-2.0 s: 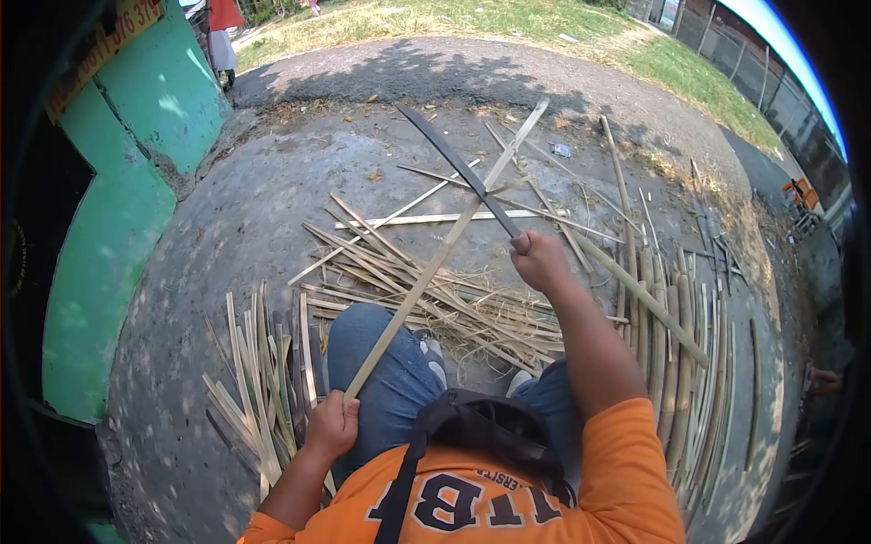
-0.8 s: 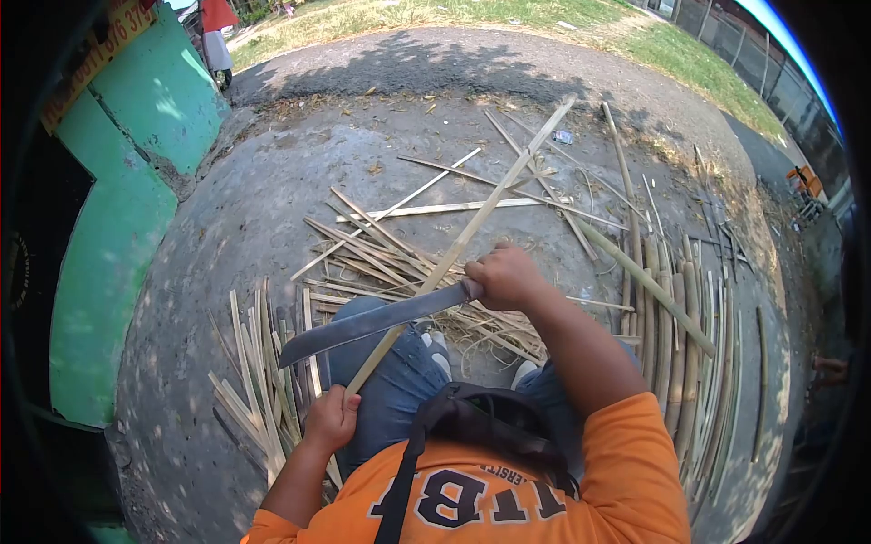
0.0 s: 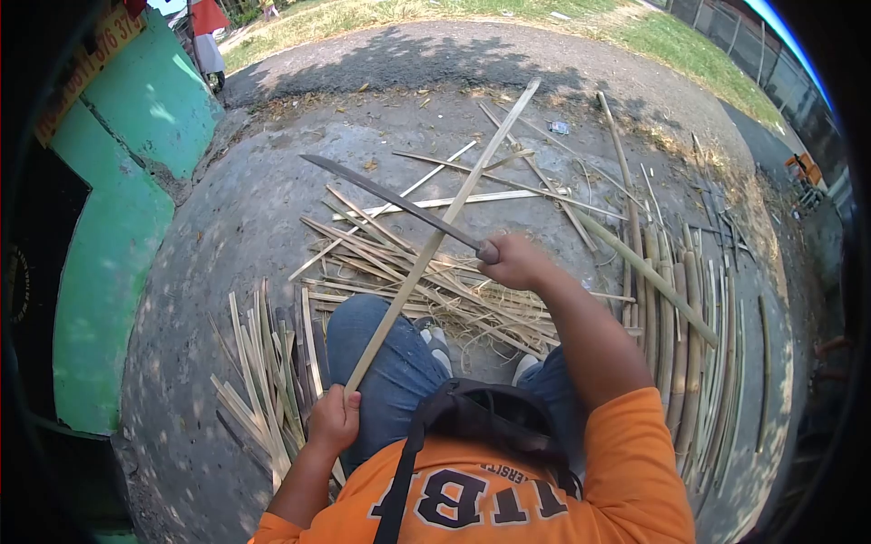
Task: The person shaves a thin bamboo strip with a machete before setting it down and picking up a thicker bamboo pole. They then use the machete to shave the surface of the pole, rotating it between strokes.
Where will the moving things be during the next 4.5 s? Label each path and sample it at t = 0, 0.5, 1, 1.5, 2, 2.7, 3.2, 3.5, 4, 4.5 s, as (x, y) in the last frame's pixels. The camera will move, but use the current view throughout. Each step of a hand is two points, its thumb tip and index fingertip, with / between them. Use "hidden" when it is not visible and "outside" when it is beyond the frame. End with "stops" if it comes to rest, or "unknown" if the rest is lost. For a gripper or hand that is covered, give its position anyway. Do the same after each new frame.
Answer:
machete: (406, 207) (482, 165) (400, 274) (377, 253) (492, 154) (382, 280) (493, 132) (472, 134) (402, 238) (425, 211)
thin bamboo strip: (437, 238) (451, 256) (457, 249) (455, 245) (445, 243) (445, 235) (444, 235) (440, 218) (431, 203) (426, 226)
left hand: (358, 393)/(346, 402) (357, 394)/(343, 402) (356, 397)/(343, 403) (359, 395)/(345, 402) (356, 395)/(343, 403) (354, 395)/(346, 401) (355, 401)/(343, 407) (360, 396)/(315, 361) (388, 319)/(382, 326) (390, 307)/(378, 324)
right hand: (481, 267)/(488, 263) (531, 224)/(536, 222) (504, 259)/(507, 255) (483, 266)/(485, 261) (532, 224)/(535, 219) (487, 267)/(491, 262) (529, 216)/(532, 214) (522, 221)/(526, 217) (508, 248)/(514, 244) (511, 250)/(514, 244)

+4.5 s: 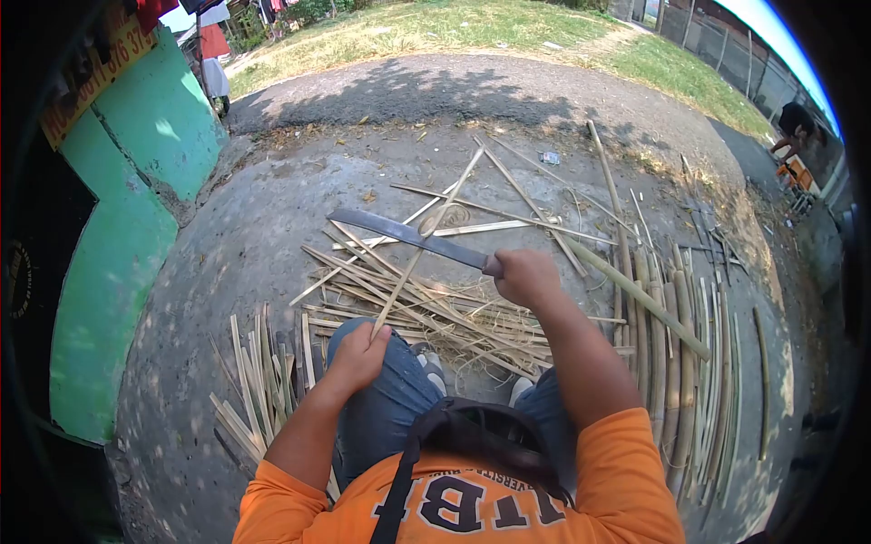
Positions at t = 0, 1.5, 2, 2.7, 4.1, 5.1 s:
machete: (419, 239) (371, 294) (421, 208) (414, 228) (403, 210) (421, 227)
thin bamboo strip: (419, 253) (424, 239) (429, 242) (440, 249) (419, 239) (419, 287)
left hand: (387, 326)/(375, 343) (391, 324)/(378, 336) (395, 329)/(381, 339) (399, 331)/(385, 338) (381, 334)/(368, 347) (361, 404)/(332, 382)
right hand: (498, 274)/(501, 269) (457, 302)/(464, 294) (481, 275)/(483, 270) (480, 282)/(481, 276) (469, 279)/(475, 274) (493, 273)/(495, 266)

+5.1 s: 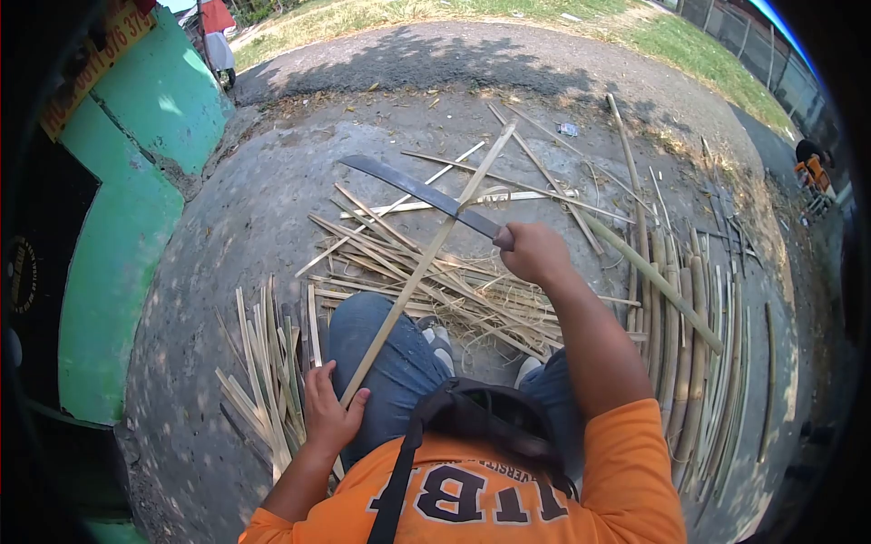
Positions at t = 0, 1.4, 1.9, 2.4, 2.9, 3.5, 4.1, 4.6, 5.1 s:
machete: (430, 197) (433, 201) (363, 282) (383, 253) (445, 183) (451, 184) (412, 243) (401, 238) (471, 173)
thin bamboo strip: (426, 262) (418, 260) (418, 256) (423, 261) (423, 260) (427, 264) (425, 260) (407, 256) (425, 262)
left hand: (362, 387)/(332, 364) (359, 396)/(347, 405) stops
right hand: (507, 249)/(509, 241) (503, 247)/(506, 242) (463, 302)/(463, 293) (472, 292)/(471, 284) (500, 251)/(504, 247) (507, 233)/(512, 230) (504, 247)/(509, 247) (477, 296)/(489, 288) (508, 249)/(512, 250)

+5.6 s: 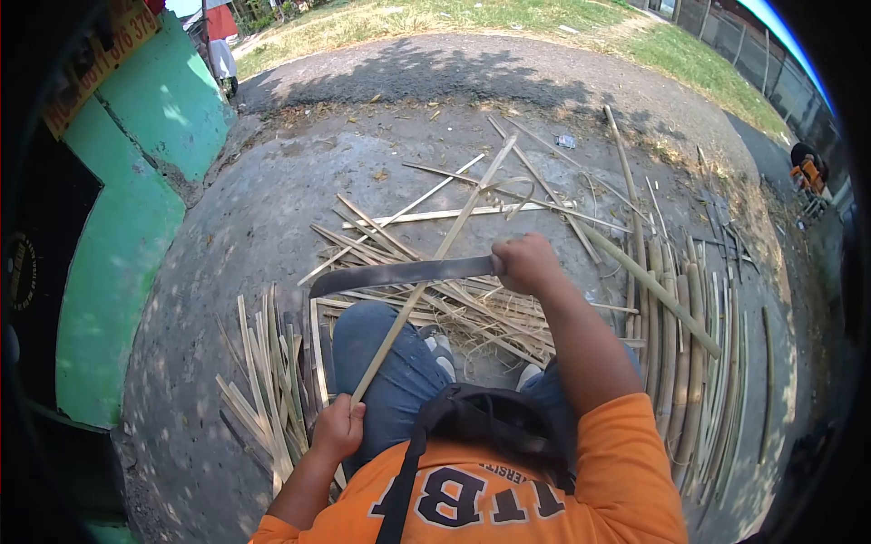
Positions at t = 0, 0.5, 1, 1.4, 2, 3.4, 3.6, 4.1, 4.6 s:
machete: (408, 272) (467, 200) (441, 217) (457, 212) (352, 299) (488, 176) (413, 225) (503, 180) (391, 296)
right hand: (504, 268)/(504, 265) (505, 274)/(519, 273) (506, 257)/(527, 242) (516, 266)/(527, 256) (456, 293)/(465, 284) (518, 250)/(521, 251) (491, 278)/(493, 274) (541, 251)/(544, 245) (492, 287)/(491, 278)

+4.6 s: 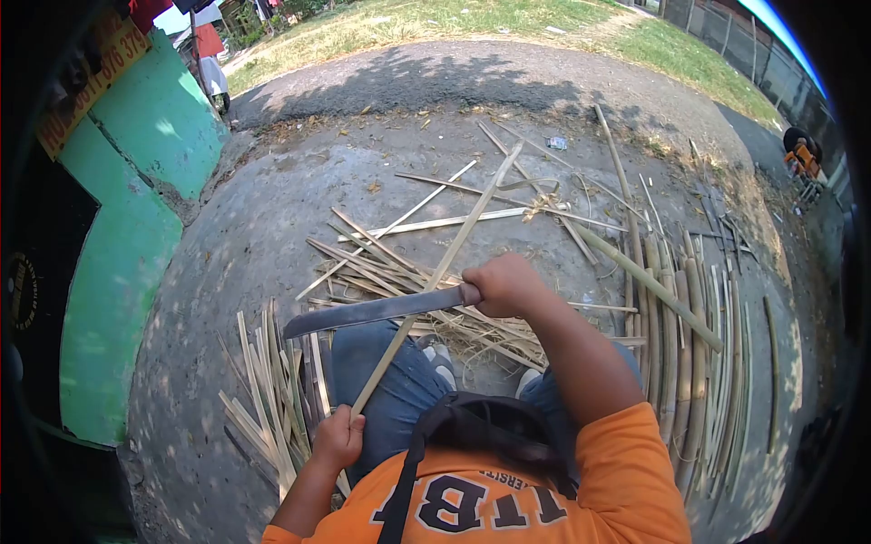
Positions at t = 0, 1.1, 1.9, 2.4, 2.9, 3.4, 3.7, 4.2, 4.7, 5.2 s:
machete: (384, 309) (386, 300) (391, 320) (475, 192) (375, 332) (495, 190) (383, 287) (501, 188) (390, 298) (512, 183)
thin bamboo strip: (434, 279) (430, 274) (421, 297) (415, 298) (420, 293) (432, 305) (427, 303) (432, 304) (429, 296) (437, 302)
left hand: (362, 416)/(351, 422) (357, 417)/(349, 424) (349, 439)/(344, 450) (352, 441)/(345, 451) (350, 441)/(342, 450) stops
right hand: (484, 295)/(482, 286) (488, 286)/(488, 278) (489, 301)/(485, 295) (517, 272)/(518, 268) (472, 307)/(469, 299) (517, 267)/(519, 262) (475, 314)/(474, 308) (531, 261)/(531, 261) (497, 293)/(491, 286) (518, 267)/(522, 261)

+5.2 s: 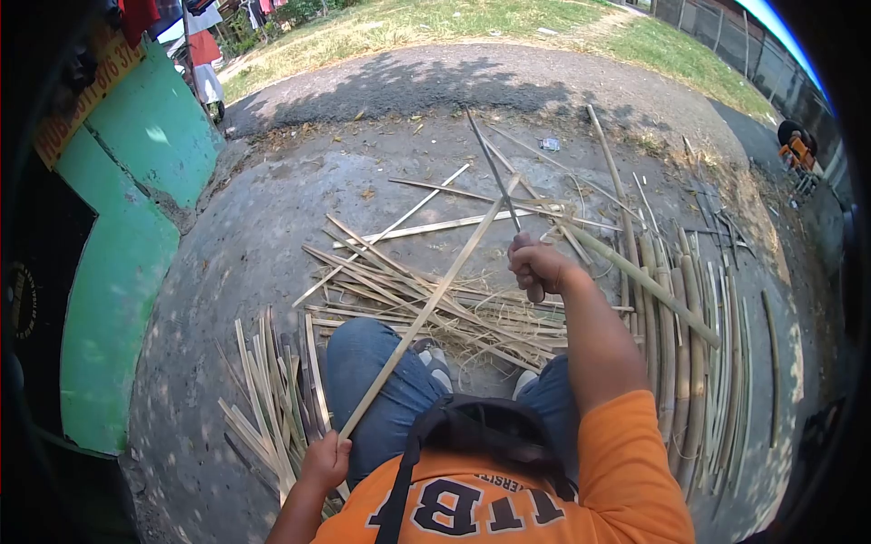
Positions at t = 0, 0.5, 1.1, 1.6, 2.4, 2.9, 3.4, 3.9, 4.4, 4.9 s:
machete: (501, 186) (401, 272) (430, 229) (503, 191) (460, 174) (462, 174) (385, 257) (459, 189) (423, 199) (453, 188)
thin bamboo strip: (430, 306) (419, 292) (417, 298) (427, 326) (427, 289) (429, 282) (403, 279) (416, 282) (416, 286) (410, 295)
left hand: (350, 441)/(337, 449) (349, 440)/(339, 450) (349, 439)/(339, 449) (331, 454)/(321, 458) (393, 391)/(371, 365) (389, 371)/(378, 381) (376, 364)/(369, 381) (384, 365)/(374, 381) (379, 376)/(367, 390) (373, 386)/(362, 398)
right hand: (509, 269)/(513, 264) (497, 263)/(501, 262) (499, 292)/(495, 289) (532, 254)/(532, 248) (503, 257)/(506, 252) (509, 262)/(503, 247) (487, 271)/(487, 266) (499, 273)/(503, 272) (494, 261)/(496, 256) (489, 277)/(492, 272)

